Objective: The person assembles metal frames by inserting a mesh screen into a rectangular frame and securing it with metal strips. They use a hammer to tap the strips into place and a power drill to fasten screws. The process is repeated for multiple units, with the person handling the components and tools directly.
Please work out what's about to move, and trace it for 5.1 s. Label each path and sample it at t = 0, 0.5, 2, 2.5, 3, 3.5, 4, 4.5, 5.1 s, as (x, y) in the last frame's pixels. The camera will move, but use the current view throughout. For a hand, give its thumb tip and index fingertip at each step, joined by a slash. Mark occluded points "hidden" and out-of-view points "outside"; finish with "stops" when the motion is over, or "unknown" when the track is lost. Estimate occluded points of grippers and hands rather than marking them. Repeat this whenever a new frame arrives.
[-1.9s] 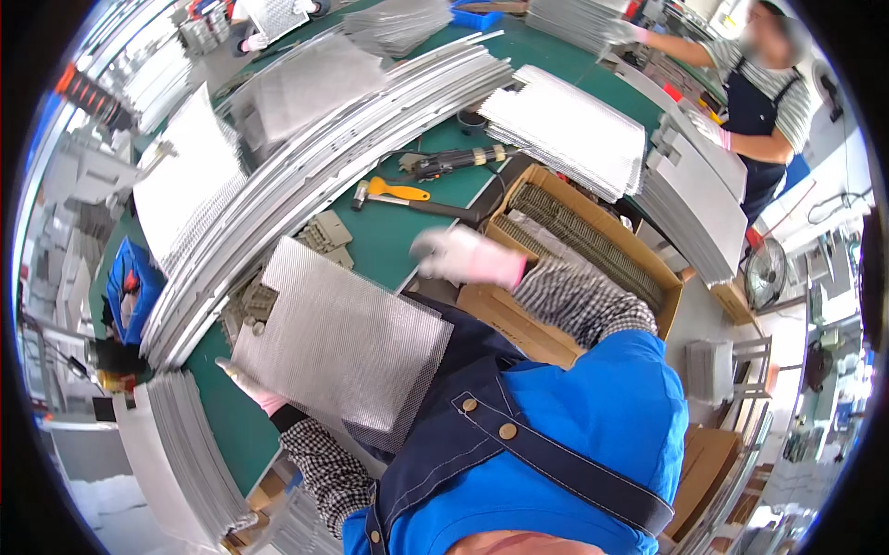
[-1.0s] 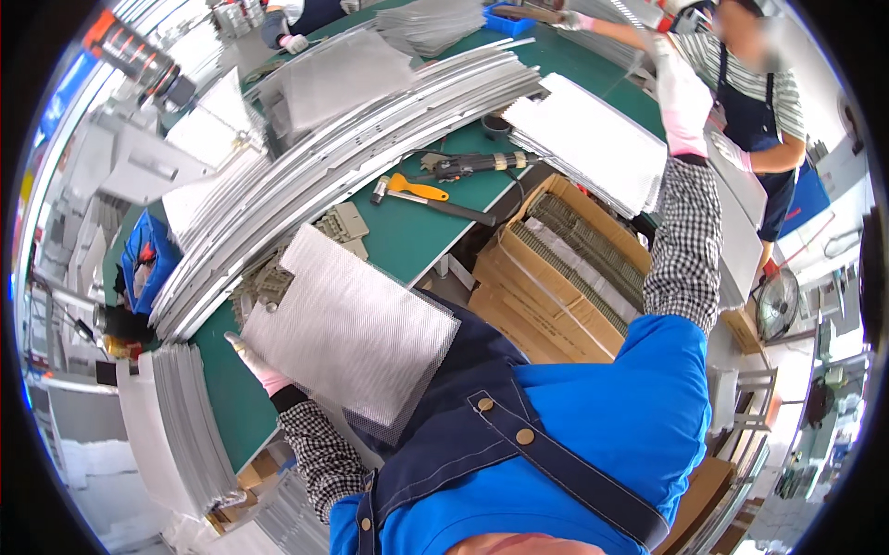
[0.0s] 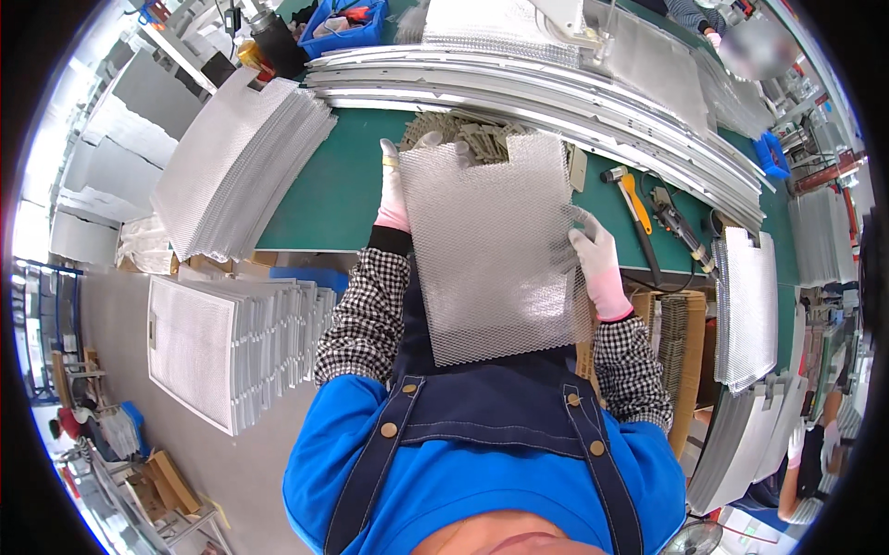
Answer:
silver mesh sheet: (489, 253) (439, 194) (516, 265) (521, 264) (519, 270) (518, 270) (514, 265) (515, 265) (501, 252)
beige plastic handle insert: hidden hidden (540, 159) (535, 185) (536, 176) (531, 181) (522, 189) (536, 198) (520, 180)
left hand: (380, 139)/(444, 131) (275, 111)/(324, 70) (457, 178)/(500, 164) (476, 170)/(466, 127) (508, 201)/(491, 177) (501, 210)/(487, 177) (487, 181)/(494, 162) (506, 214)/(525, 185) (456, 162)/(462, 154)
right hand: (568, 235)/(570, 210) (526, 255)/(525, 222) (558, 166)/(551, 155) (560, 184)/(548, 176) (563, 179)/(548, 170) (553, 181)/(541, 171) (567, 198)/(545, 171) (565, 199)/(559, 189) (667, 143)/(664, 134)

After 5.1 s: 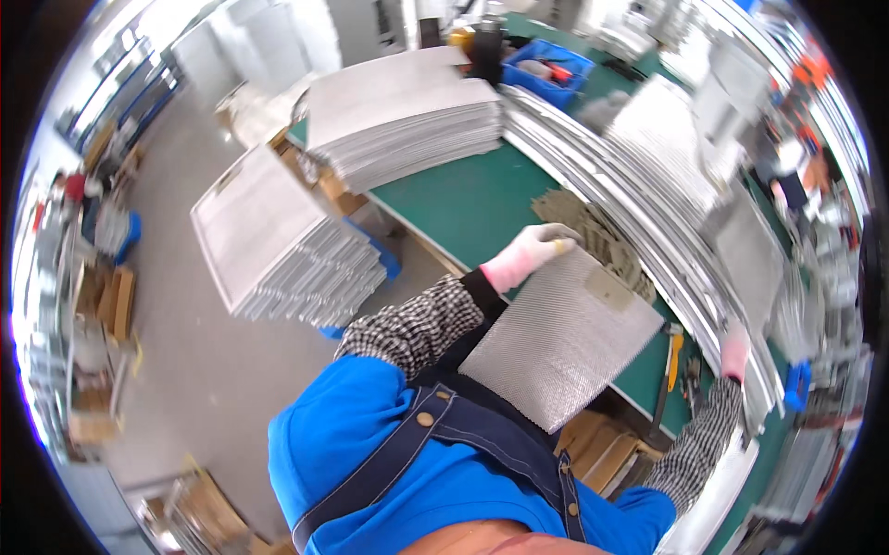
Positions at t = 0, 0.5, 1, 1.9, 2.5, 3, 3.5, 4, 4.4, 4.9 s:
silver mesh sheet: (560, 333) (572, 347) (581, 357) (576, 359) (570, 363) (602, 354) (580, 358) (579, 339) (567, 339) (685, 325)
beige plastic handle insert: (608, 289) (620, 311) (624, 332) (606, 331) (604, 333) (619, 310) (617, 307) (609, 278) (601, 281) (761, 310)
aluminium frame strip: hidden (551, 215) (585, 274) (608, 310) (608, 319) (643, 298) (634, 291) (630, 267) (620, 269) (775, 293)
left hand: (574, 245)/(578, 242) (577, 261)/(576, 260) (573, 280)/(571, 275) (550, 290)/(549, 265) (502, 297)/(510, 282) (587, 275)/(575, 253) (600, 276)/(578, 257) (588, 253)/(569, 237) (585, 251)/(571, 239) (755, 248)/(743, 233)
right hand: (723, 328)/(724, 320) (650, 298)/(654, 287) (626, 317)/(627, 297) (661, 370)/(668, 359) (650, 380)/(667, 378) (680, 363)/(683, 344) (662, 372)/(655, 360) (665, 326)/(656, 313) (586, 408)/(589, 391) (673, 411)/(674, 390)

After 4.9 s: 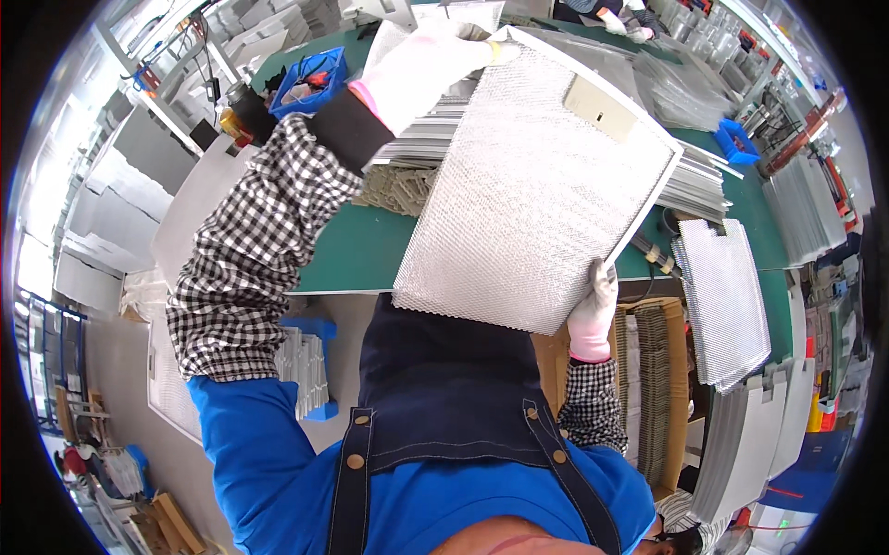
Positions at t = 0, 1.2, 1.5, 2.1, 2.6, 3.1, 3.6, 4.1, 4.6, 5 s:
silver mesh sheet: (531, 187) (548, 189) (570, 154) (432, 310) (397, 329) (386, 334) (406, 341) (387, 246) (439, 245) (424, 288)
beige plastic handle insert: (599, 110) (614, 98) (684, 51) (429, 244) (304, 358) (296, 357) (313, 339) (333, 319) (439, 311) (444, 356)
aluminium frame strip: (600, 83) (613, 73) (701, 30) (316, 275) (292, 364) (290, 365) (290, 284) (338, 335) (437, 317) (447, 363)
left hand: (515, 65)/(505, 64) (421, 257)/(426, 246) (421, 234)/(402, 195) (386, 323)/(393, 303) (352, 282)/(348, 267) (396, 283)/(399, 271) (457, 289)/(463, 264) (307, 178)/(308, 161) (330, 215)/(346, 224) (421, 182)/(431, 130)
right hand: (604, 265)/(592, 245) (631, 262)/(617, 248) (652, 248)/(640, 228) (466, 257)/(469, 245) (482, 259)/(481, 247) (440, 267)/(445, 258) (477, 296)/(485, 268) (502, 261)/(515, 230) (579, 193)/(572, 176) (441, 192)/(449, 196)

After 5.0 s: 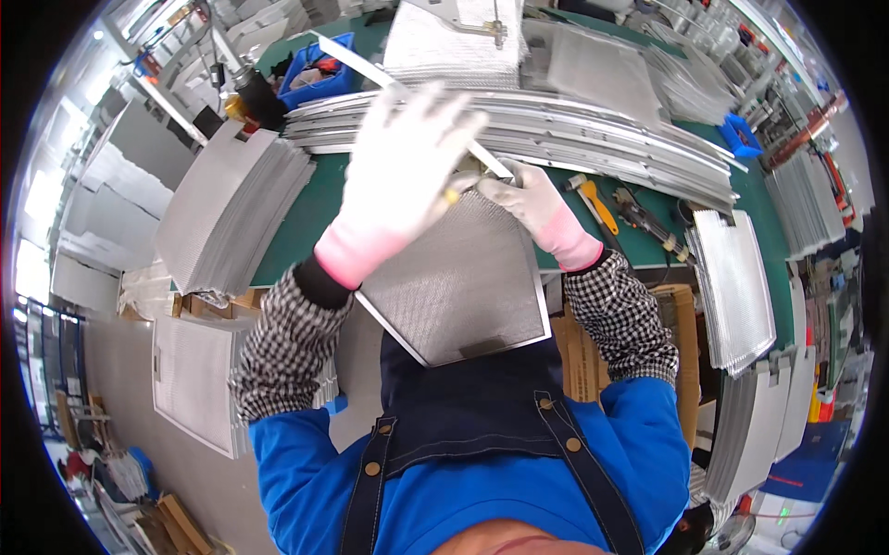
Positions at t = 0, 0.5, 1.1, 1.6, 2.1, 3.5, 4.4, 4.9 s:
silver mesh sheet: (458, 277) (456, 286) (487, 287) (481, 288) (485, 287) (480, 294) (487, 282) (487, 280)
left hand: (461, 169)/(477, 116) (452, 228)/(449, 208) (440, 233)/(435, 216) (465, 234)/(405, 168) (420, 242)/(410, 215) (412, 230)/(405, 240) (414, 219)/(419, 211) (420, 208)/(416, 203)
right hand: (477, 180)/(480, 184) (491, 224)/(485, 203) (468, 229)/(463, 209) (481, 240)/(469, 221) (484, 248)/(458, 225) (446, 242)/(452, 221) (439, 214)/(436, 195) (449, 207)/(441, 191)

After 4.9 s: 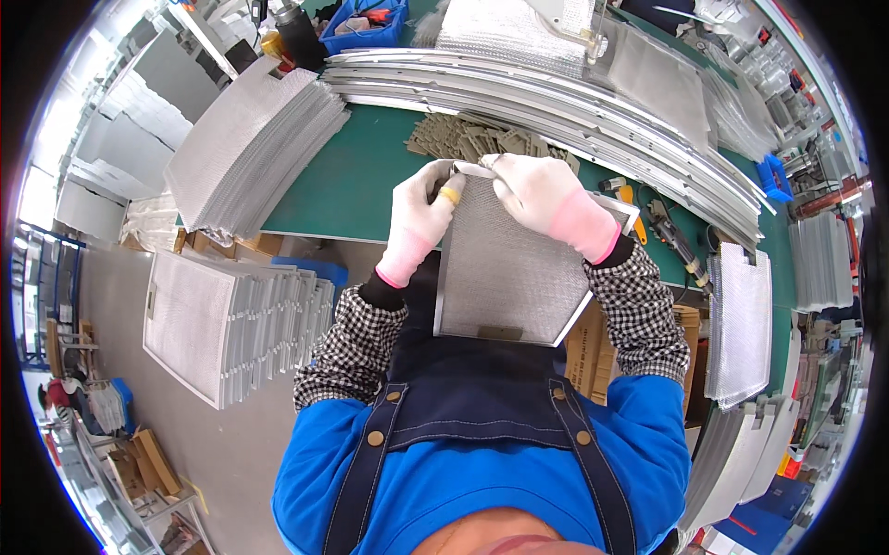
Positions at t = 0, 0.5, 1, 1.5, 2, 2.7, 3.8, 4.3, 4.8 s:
silver mesh sheet: (517, 264) (517, 261) (516, 274) (473, 159) (410, 142) (407, 133) (403, 139) (412, 126) (409, 129)
beige plastic handle insert: (500, 333) (501, 333) (502, 338) (329, 141) (334, 141) (326, 129) (323, 129) (339, 117) (329, 119)
aluminium frame strip: (497, 340) (498, 340) (499, 343) (304, 132) (319, 138) (311, 128) (310, 124) (324, 112) (316, 115)
black-handled hammer: (618, 194) (618, 194) (618, 194) (618, 194) (626, 217) (620, 110) (624, 211) (642, 213) (642, 213)
power drill with grey screw feeder: (567, 19) (567, 19) (567, 19) (567, 19) (567, 19) (567, 19) (567, 19) outside outside
left hand: (463, 176)/(458, 170) (476, 171)/(474, 172) (456, 194)/(461, 190) (552, 105)/(570, 81) (546, 150)/(526, 105) (551, 140)/(527, 112) (528, 153)/(519, 142) (546, 156)/(534, 120) (552, 140)/(537, 106)
right hand: (494, 182)/(488, 163) (499, 182)/(491, 158) (487, 216)/(479, 177) (567, 134)/(580, 122) (618, 197)/(620, 196) (601, 120)/(582, 99) (607, 193)/(613, 176) unknown

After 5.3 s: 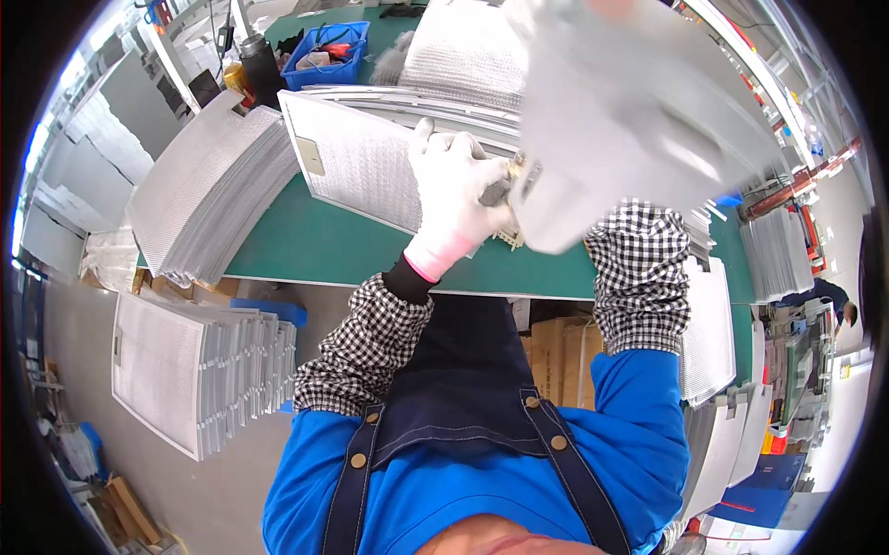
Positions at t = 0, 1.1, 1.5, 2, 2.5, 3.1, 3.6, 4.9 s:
silver mesh sheet: (382, 164) (351, 286) (456, 282) (460, 286) (458, 296) (445, 321) (443, 269) (131, 394)
beige plastic handle insert: (310, 155) (281, 230) (454, 248) (465, 246) (470, 261) (464, 238) (460, 221) (78, 374)
aluminium frame strip: (296, 150) (269, 224) (457, 233) (465, 232) (471, 246) (455, 296) (457, 204) (72, 373)
power drill with grey screw feeder: (618, 118) (635, 112) (508, 120) (448, 107) (448, 116) (616, 201) (522, 79) (518, 10)
left hand: (509, 198)/(504, 182) (202, 260)/(218, 241) (364, 210)/(374, 212) (440, 243)/(441, 224) (449, 257)/(455, 227) (459, 298)/(466, 279) (382, 243)/(363, 217) (110, 456)/(112, 457)
right hand: outside (733, 15)/outside (704, 6)/outside outside outside/(506, 8) (486, 81)/(485, 57) (539, 56)/(548, 4) (626, 139)/(643, 148)

